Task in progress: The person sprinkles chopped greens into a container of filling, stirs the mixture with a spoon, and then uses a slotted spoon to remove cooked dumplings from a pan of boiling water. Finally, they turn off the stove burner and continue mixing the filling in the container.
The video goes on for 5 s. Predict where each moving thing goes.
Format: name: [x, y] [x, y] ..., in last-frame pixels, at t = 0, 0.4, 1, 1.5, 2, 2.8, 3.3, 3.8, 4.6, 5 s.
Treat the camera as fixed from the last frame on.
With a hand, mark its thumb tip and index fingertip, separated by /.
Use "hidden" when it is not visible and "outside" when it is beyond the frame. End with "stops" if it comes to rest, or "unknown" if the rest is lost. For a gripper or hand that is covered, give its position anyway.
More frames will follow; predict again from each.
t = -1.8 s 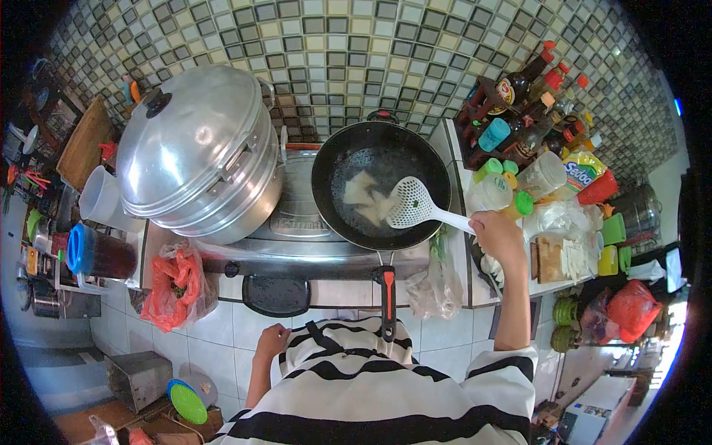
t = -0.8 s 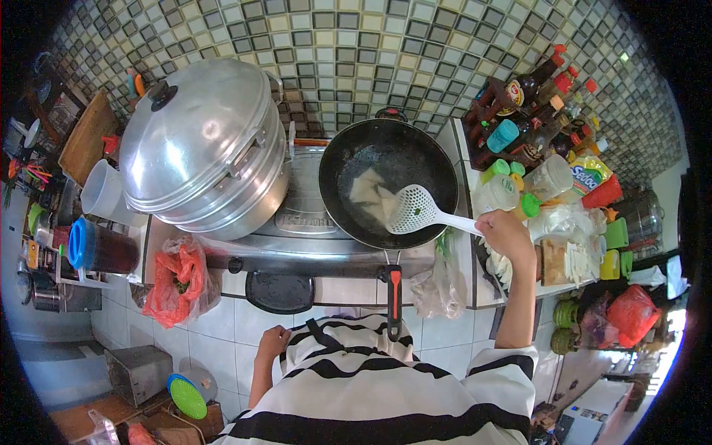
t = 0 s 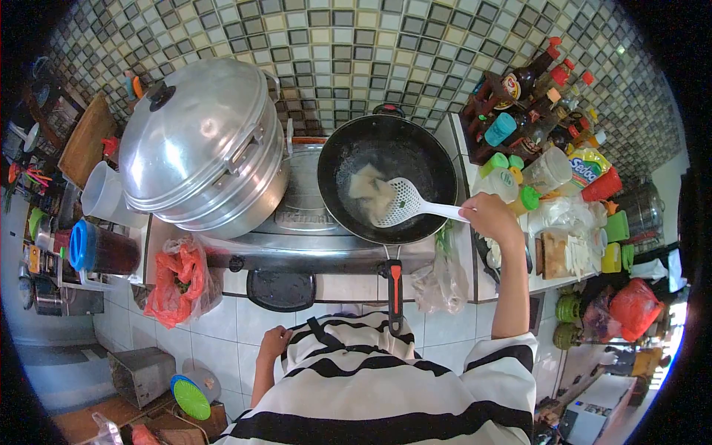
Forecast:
white slotted spoon: [416, 206] [409, 202] [399, 181] [402, 182] [409, 189] [429, 203] [447, 184] [449, 203] [474, 284] hidden
cluster of boiled dumplings: [372, 191] [369, 185] [368, 164] [362, 163] [368, 167] [380, 178] [382, 184] [382, 184] hidden hidden
left hand: [291, 331]/[285, 335] [292, 332]/[286, 335] [295, 331]/[289, 334] [296, 331]/[289, 335] [294, 333]/[287, 337] [295, 333]/[288, 337] [293, 335]/[288, 337] [340, 319]/[335, 315] [394, 276]/[391, 285] [386, 272]/[383, 283]
right hand: [464, 213]/[465, 213] [454, 225]/[452, 227] [432, 208]/[430, 209] [432, 210]/[432, 213] [447, 217]/[446, 218] [466, 235]/[471, 238] [485, 227]/[493, 238] [462, 261]/[467, 259] [462, 298]/[462, 299] [457, 302]/[457, 303]

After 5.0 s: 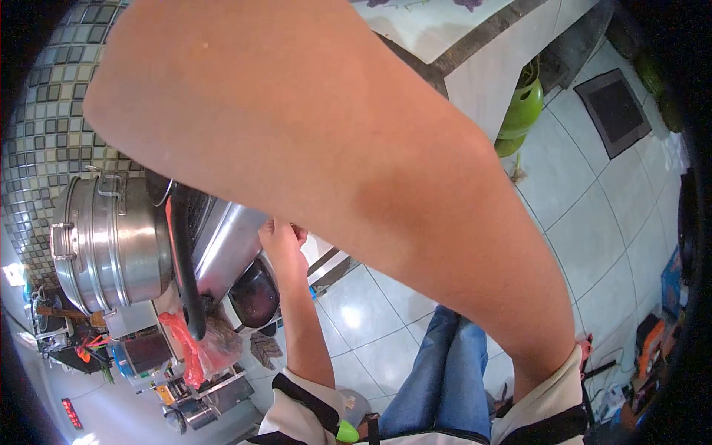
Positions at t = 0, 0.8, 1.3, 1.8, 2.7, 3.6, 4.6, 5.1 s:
white slotted spoon: hidden hidden hidden hidden hidden hidden [133, 91] [140, 73]
left hand: [277, 198]/[297, 215] [273, 195]/[295, 205] stops
right hand: [298, 136]/[311, 137] [287, 133]/[296, 132] [288, 129]/[296, 127] [288, 126]/[294, 123] [294, 123]/[300, 120] [301, 123]/[307, 118] [267, 101]/[271, 93] [173, 74]/[161, 60]

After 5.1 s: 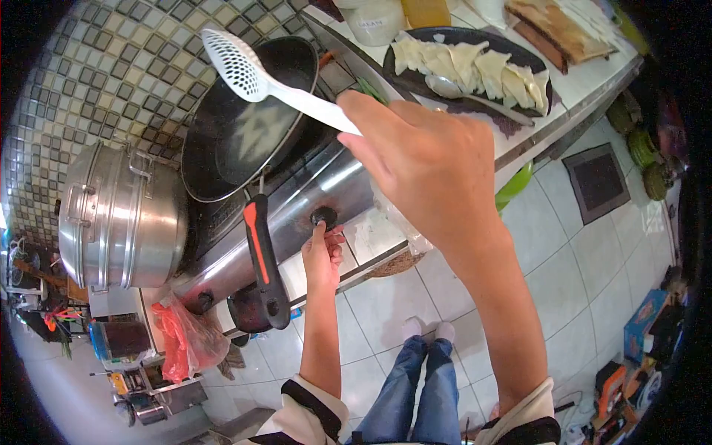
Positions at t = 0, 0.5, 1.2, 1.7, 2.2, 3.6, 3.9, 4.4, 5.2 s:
white slotted spoon: [273, 89] [254, 84] [242, 104] [160, 134] [252, 333] [274, 299] stops
left hand: [319, 221]/[337, 229] [319, 222]/[338, 229] [336, 277]/[353, 289] [386, 421]/[385, 422] [344, 422]/[346, 427] [367, 363]/[357, 367] [485, 314]/[473, 320] [594, 192]/[582, 214] [571, 13]/[574, 17]
right hand: [375, 144]/[374, 132] [350, 157]/[351, 130] [342, 197]/[340, 157] [151, 339]/[161, 322] [281, 356]/[291, 342] [514, 393]/[523, 390] [552, 365]/[559, 366] [606, 219]/[608, 222] unknown

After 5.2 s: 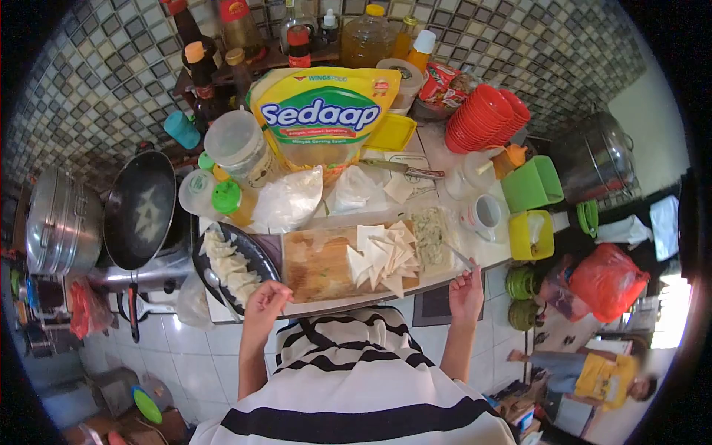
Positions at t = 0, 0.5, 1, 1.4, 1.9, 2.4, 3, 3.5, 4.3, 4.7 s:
small metal spoon: [456, 253] [459, 233] [458, 244] [465, 237] [444, 240] [457, 273] [448, 233] [437, 288] [445, 268] [437, 233]
left hand: [285, 293]/[287, 295] [283, 287]/[288, 291] [339, 294]/[342, 298] [436, 306]/[427, 313] [431, 282]/[443, 294] stops
right hand: [481, 269]/[473, 262] [478, 245]/[475, 240] [478, 238]/[473, 239] [486, 237]/[481, 232] [458, 241]/[452, 237] [480, 278]/[468, 276] [463, 238]/[452, 232] [457, 287]/[450, 286] [457, 262]/[449, 263] [449, 232]/[441, 234]

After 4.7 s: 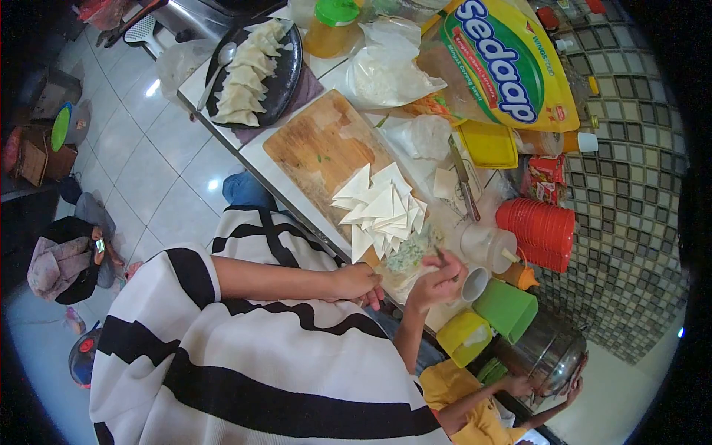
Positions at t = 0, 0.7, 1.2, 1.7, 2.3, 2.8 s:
small metal spoon: [437, 251] [439, 254] [411, 274] [433, 253] [430, 277] [413, 281]
right hand: [455, 264]/[443, 257] [446, 268]/[442, 261] [408, 298]/[409, 286] [431, 269]/[429, 261] [420, 298]/[426, 291] [403, 296]/[406, 291]

